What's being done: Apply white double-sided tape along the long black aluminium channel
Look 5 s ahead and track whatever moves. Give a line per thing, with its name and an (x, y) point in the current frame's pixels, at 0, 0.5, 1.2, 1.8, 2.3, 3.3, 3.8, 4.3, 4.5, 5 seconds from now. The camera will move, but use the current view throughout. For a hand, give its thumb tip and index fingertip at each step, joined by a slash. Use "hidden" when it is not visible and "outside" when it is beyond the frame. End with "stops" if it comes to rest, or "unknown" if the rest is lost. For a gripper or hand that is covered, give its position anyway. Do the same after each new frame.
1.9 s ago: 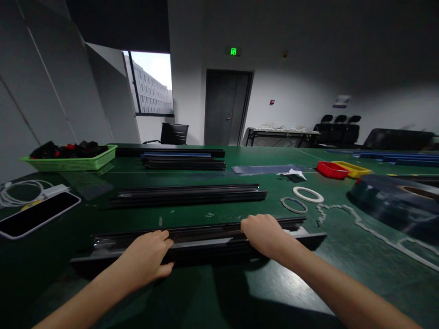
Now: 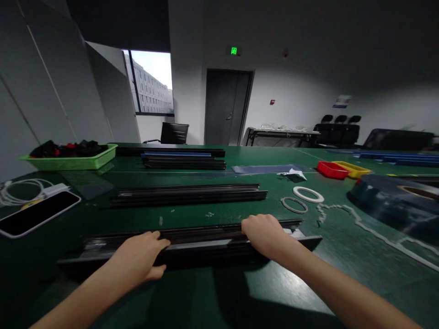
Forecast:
long black aluminium channel: (195, 247) (196, 246) (195, 246) (189, 248) (189, 249) (188, 249) (189, 249) (177, 249) stops
left hand: (164, 263)/(170, 245) (165, 262)/(168, 251) (181, 259)/(184, 247) (170, 263)/(176, 253) (171, 262)/(173, 252) (176, 264)/(184, 254) (181, 261)/(181, 255) (168, 260)/(167, 258) (163, 261)/(163, 259) (167, 261)/(165, 251)

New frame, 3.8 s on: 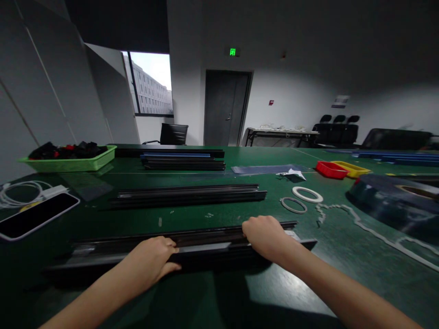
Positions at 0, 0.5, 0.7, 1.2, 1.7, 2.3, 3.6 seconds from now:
long black aluminium channel: (188, 250) (176, 251) (174, 252) (173, 253) (173, 253) (173, 252) (163, 254)
left hand: (180, 263)/(180, 257) (167, 262)/(166, 260) (162, 263)/(162, 261) (166, 264)/(164, 253) (168, 265)/(171, 253) (183, 259)/(183, 250) (171, 262)/(161, 255)

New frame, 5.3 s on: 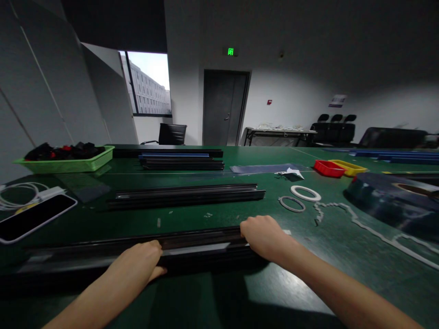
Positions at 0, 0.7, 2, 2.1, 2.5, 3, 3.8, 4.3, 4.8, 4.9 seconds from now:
long black aluminium channel: (150, 257) (149, 258) (141, 260) (141, 260) (140, 259) (140, 259) (137, 260) (129, 259) stops
left hand: (162, 266)/(162, 260) (162, 267)/(166, 254) (158, 267)/(160, 264) (158, 268)/(160, 266) (160, 268)/(160, 257) (163, 267)/(165, 255) (171, 266)/(173, 258) (161, 265)/(160, 260) (161, 265)/(159, 253) (161, 265)/(159, 253)

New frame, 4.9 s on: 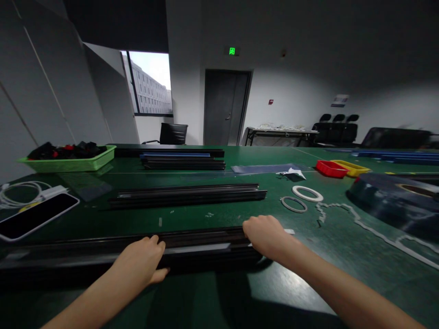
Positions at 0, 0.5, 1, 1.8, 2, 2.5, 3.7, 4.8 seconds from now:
long black aluminium channel: (131, 259) (130, 259) (130, 259) (116, 260) (115, 260) (116, 260) (116, 260) (120, 261)
white double-sided tape roll: (285, 233) (285, 233) (286, 233) (284, 234) (284, 233) (284, 233) (288, 241) (293, 242)
left hand: (163, 264)/(161, 253) (171, 266)/(181, 251) (180, 264)/(180, 258) (160, 265)/(153, 259) (161, 267)/(151, 262) (174, 263)/(166, 254) (178, 266)/(175, 253) (180, 283)/(183, 253)
right hand: (253, 232)/(249, 234) (253, 232)/(249, 234) (252, 232)/(249, 233) (253, 234)/(249, 237) (252, 234)/(249, 236) (252, 235)/(248, 237) (263, 241)/(258, 245) (270, 242)/(260, 244)

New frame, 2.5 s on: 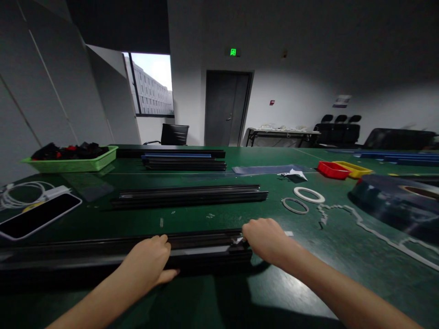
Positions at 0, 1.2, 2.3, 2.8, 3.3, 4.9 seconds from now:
white double-sided tape roll: (285, 235) (289, 243) (294, 244) (293, 244) (291, 244) (288, 241)
left hand: (175, 264)/(168, 255) (179, 267)/(176, 254) (181, 284)/(184, 254) (185, 286)/(189, 252) (196, 278)/(193, 255) (209, 266)/(208, 259)
right hand: (253, 237)/(249, 238) (264, 243)/(259, 247) (271, 243)/(261, 245) (272, 243)/(261, 245) (270, 244)/(261, 247) (267, 242)/(259, 246)

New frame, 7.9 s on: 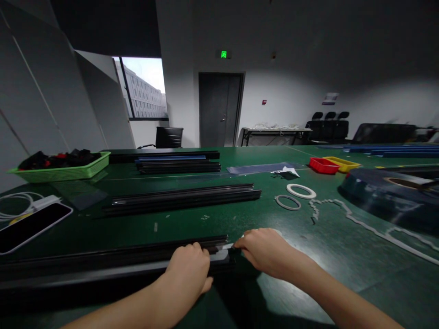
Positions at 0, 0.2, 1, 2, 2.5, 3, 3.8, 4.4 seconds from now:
white double-sided tape roll: (263, 240) (263, 241) (260, 243) (255, 244) (251, 238) (241, 219) (234, 217) (235, 218)
left hand: (210, 277)/(204, 261) (212, 278)/(211, 257) (211, 289)/(226, 248) (211, 293)/(224, 247) (211, 291)/(222, 250) (210, 277)/(202, 265) (210, 276)/(205, 268) (187, 276)/(177, 271)
right hand: (247, 247)/(241, 251) (247, 248)/(243, 252) (243, 248)/(240, 249) (245, 262)/(232, 249) (245, 249)/(240, 241) (238, 227)/(231, 225) (233, 223)/(226, 221) (221, 278)/(227, 262)

